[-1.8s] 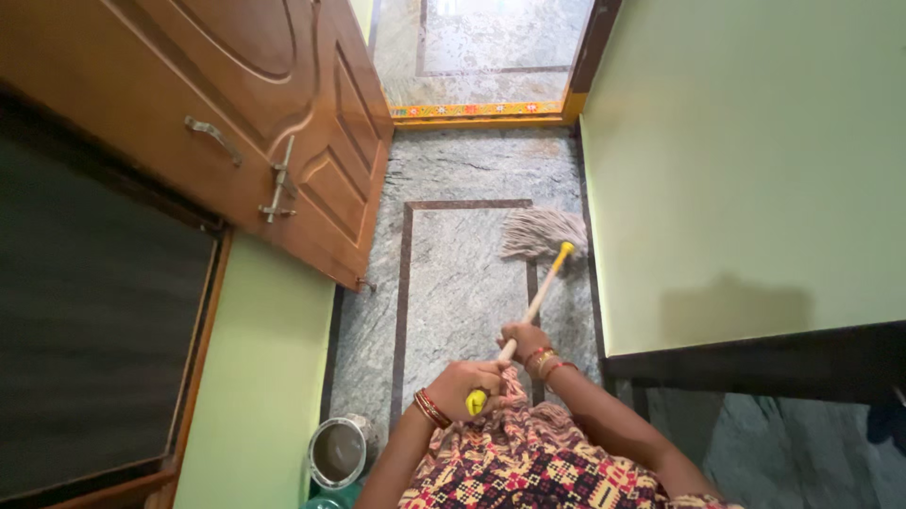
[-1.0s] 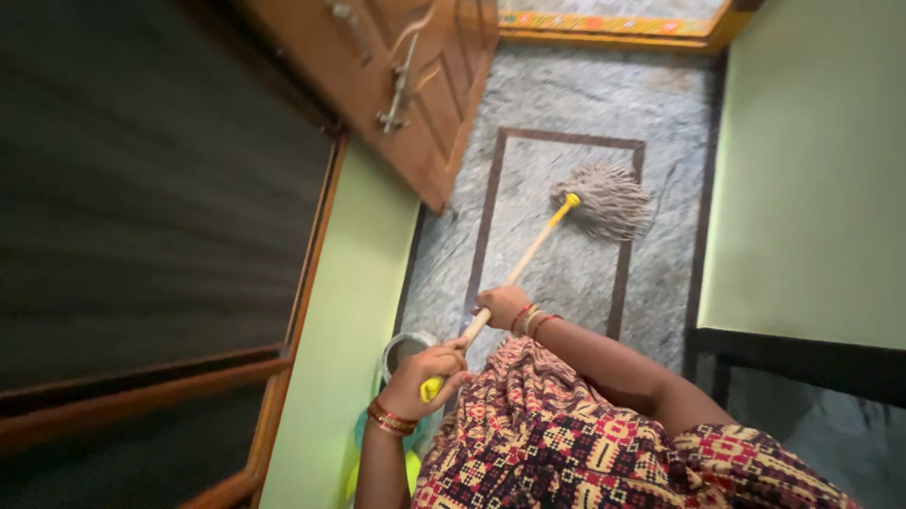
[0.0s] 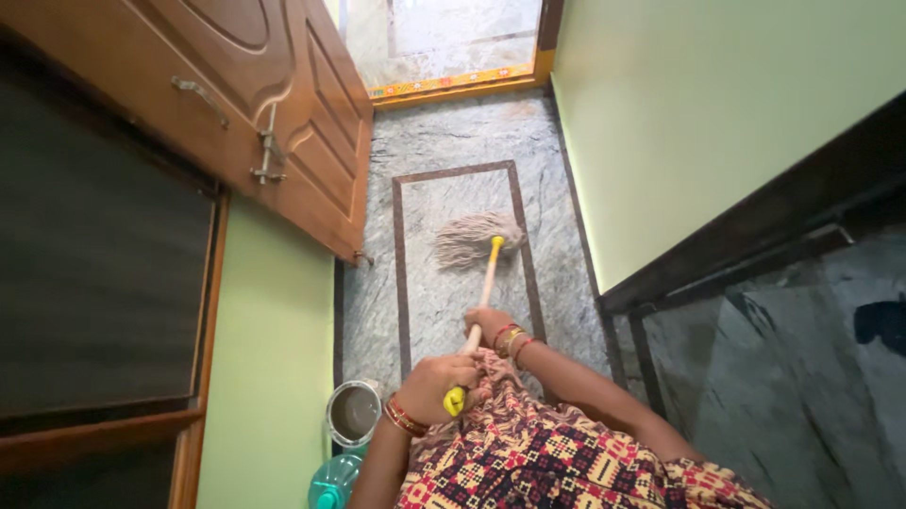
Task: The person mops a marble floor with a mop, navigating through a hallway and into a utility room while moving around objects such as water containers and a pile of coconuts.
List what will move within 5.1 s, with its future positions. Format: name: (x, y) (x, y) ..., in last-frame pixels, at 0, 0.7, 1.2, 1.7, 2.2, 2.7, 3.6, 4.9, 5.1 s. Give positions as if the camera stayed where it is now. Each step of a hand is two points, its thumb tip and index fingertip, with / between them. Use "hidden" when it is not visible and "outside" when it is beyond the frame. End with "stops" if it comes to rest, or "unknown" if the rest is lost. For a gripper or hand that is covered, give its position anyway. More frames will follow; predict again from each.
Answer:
string mop with wooden handle and yellow ends: (495, 252) (517, 274) (364, 289) (384, 315) (524, 297) (533, 307) (358, 333) (535, 350) (457, 343)
left hand: (485, 392)/(466, 388) (444, 411)/(432, 413) (299, 500)/(295, 506) (394, 488)/(366, 489) (495, 448)/(475, 441) (460, 457)/(448, 457) outside outside outside
right hand: (468, 333)/(473, 332) (461, 351)/(472, 348) (351, 411)/(351, 402) (394, 407)/(390, 402) (485, 371)/(495, 369) (476, 383)/(487, 381) (348, 436)/(350, 425) (464, 427)/(469, 421) (408, 443)/(412, 434)

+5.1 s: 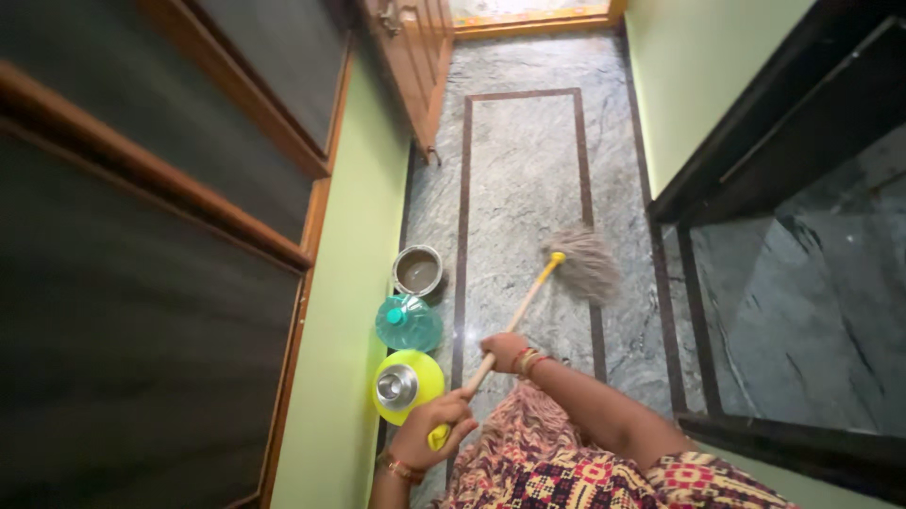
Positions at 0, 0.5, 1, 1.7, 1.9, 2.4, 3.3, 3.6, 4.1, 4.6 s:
string mop with wooden handle and yellow ends: (551, 267) (482, 275) (621, 274) (652, 316) (582, 302) (454, 322) (684, 394) (679, 395) (519, 332) (477, 317)
left hand: (473, 422)/(464, 423) (455, 444)/(448, 442) (579, 470)/(564, 463) (567, 473)/(556, 473) (499, 483)/(491, 482) outside outside outside outside outside
right hand: (482, 363)/(486, 356) (450, 377)/(449, 370) (544, 375)/(550, 374) (564, 391)/(569, 389) (505, 391)/(514, 389) (430, 419)/(432, 413) (582, 453)/(588, 455) (572, 451)/(582, 452) (459, 434)/(456, 426) (455, 416)/(456, 409)

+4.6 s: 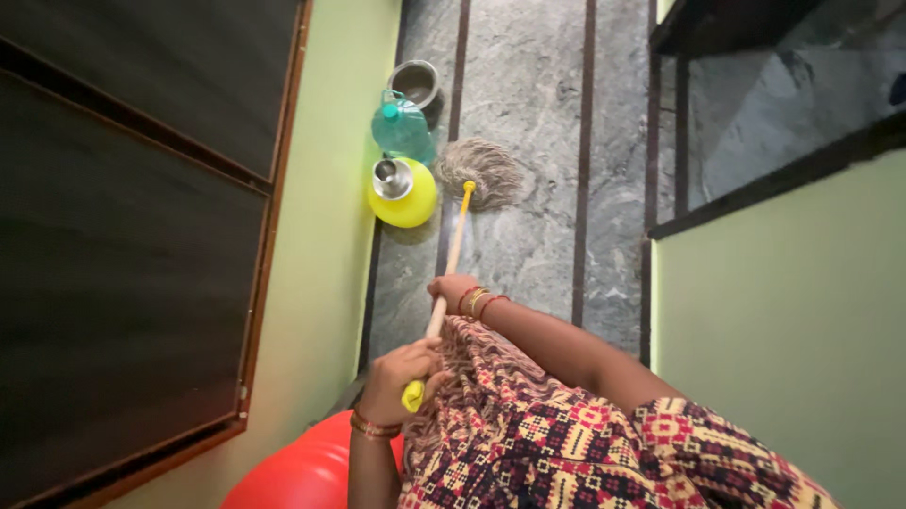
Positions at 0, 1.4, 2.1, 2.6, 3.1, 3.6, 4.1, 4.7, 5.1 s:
string mop with wooden handle and yellow ends: (466, 198) (481, 243) (512, 239) (648, 230) (611, 245) (419, 231) (439, 251) (578, 188) (584, 167)
left hand: (447, 374)/(434, 372) (467, 441)/(458, 445) (531, 439)/(511, 434) (612, 426)/(602, 410) (566, 434)/(554, 425) (467, 426)/(449, 428) (505, 444)/(487, 435) (594, 378)/(570, 366) (574, 345)/(564, 331)
right hand: (439, 308)/(440, 302) (460, 337)/(465, 330) (492, 325)/(498, 319) (574, 308)/(582, 305) (540, 309)/(549, 306) (428, 318)/(425, 310) (463, 326)/(459, 321) (545, 263)/(542, 259) (538, 255)/(535, 247)

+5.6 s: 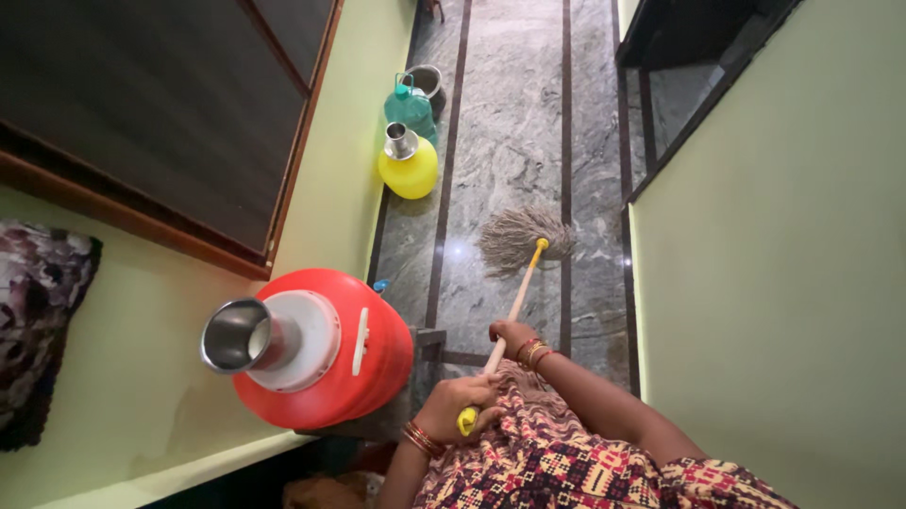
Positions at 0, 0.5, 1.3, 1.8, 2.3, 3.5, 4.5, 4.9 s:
string mop with wooden handle and yellow ends: (538, 253) (535, 242) (575, 203) (603, 191) (595, 237) (561, 283) (422, 242) (504, 272)
left hand: (500, 412)/(490, 407) (509, 403)/(496, 400) (539, 379)/(529, 373) (546, 377)/(529, 366) (518, 377)/(505, 365) (519, 390)/(506, 382) (468, 416)/(446, 408) (512, 440)/(488, 425)
right hand: (495, 348)/(493, 338) (500, 338)/(496, 330) (531, 314)/(525, 307) (544, 297)/(540, 291) (527, 304)/(532, 301) (516, 330)/(516, 324) (435, 348)/(433, 345) (495, 361)/(491, 356)

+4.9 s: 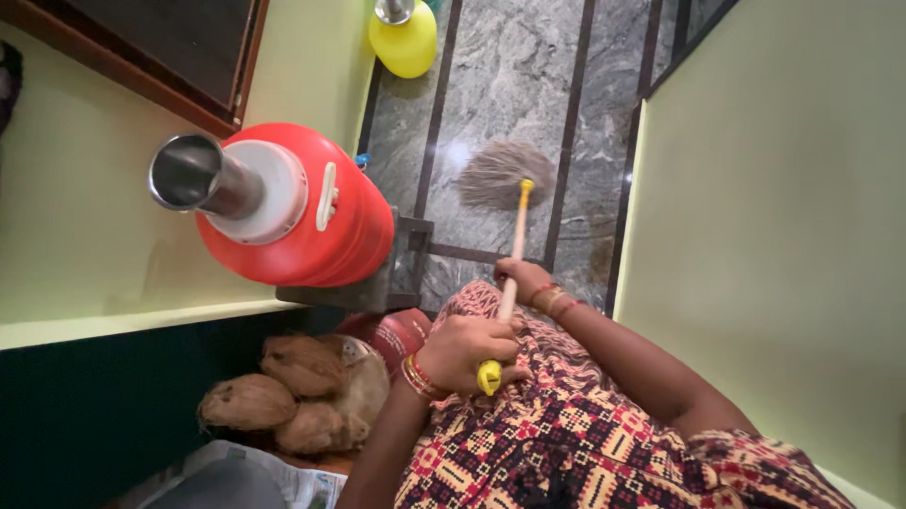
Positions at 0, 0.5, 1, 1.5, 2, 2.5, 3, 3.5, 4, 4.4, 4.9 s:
string mop with wooden handle and yellow ends: (524, 197) (566, 232) (414, 245) (515, 261) (593, 238) (454, 235) (485, 255) (595, 265) (470, 233) (421, 243) (592, 258)
left hand: (524, 380)/(500, 362) (469, 374)/(466, 373) (439, 422)/(417, 423) (484, 445)/(462, 424) (497, 385)/(488, 384) (444, 418)/(429, 422) (461, 433)/(447, 430) (520, 435)/(514, 425) (405, 457)/(397, 457) (447, 469)/(425, 466) (512, 431)/(503, 423)
right hand: (501, 284)/(498, 278) (493, 309)/(498, 307) (407, 339)/(408, 333) (477, 357)/(477, 338) (518, 306)/(518, 297) (441, 316)/(441, 308) (461, 328)/(458, 316) (531, 321)/(535, 312) (427, 322)/(429, 314) (423, 331)/(423, 326) (526, 326)/(530, 313)

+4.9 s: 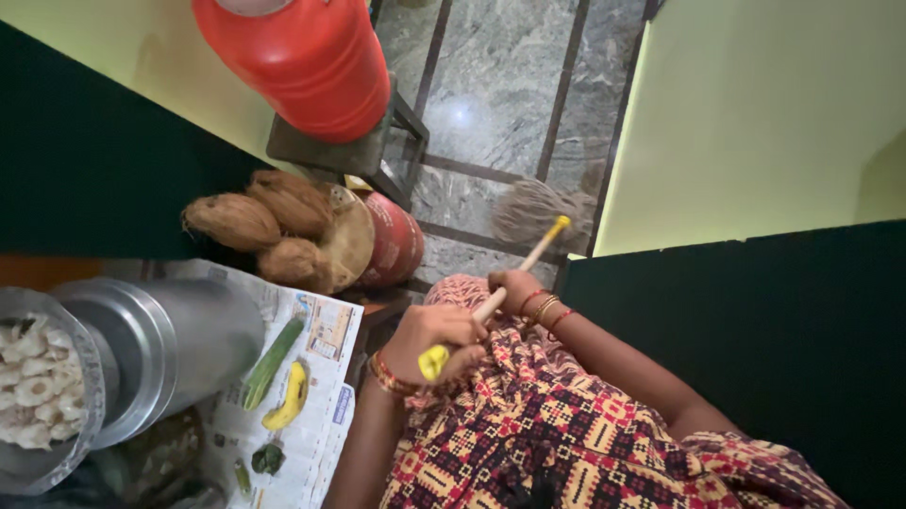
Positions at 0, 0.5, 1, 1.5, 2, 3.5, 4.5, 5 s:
string mop with wooden handle and yellow ends: (555, 230) (582, 245) (497, 225) (419, 217) (539, 237) (478, 207) (563, 128) (552, 143)
left hand: (480, 352)/(472, 347) (506, 350)/(500, 351) (427, 359)/(425, 358) (403, 376)/(387, 377) (482, 374)/(472, 365) (428, 373)/(420, 366) (470, 196)/(459, 203) (444, 190)/(433, 197)
right hand: (492, 308)/(496, 297) (512, 300)/(512, 294) (458, 315)/(452, 299) (410, 305)/(410, 300) (495, 304)/(494, 296) (438, 293)/(441, 288) (486, 192)/(495, 192) (471, 216)/(479, 210)

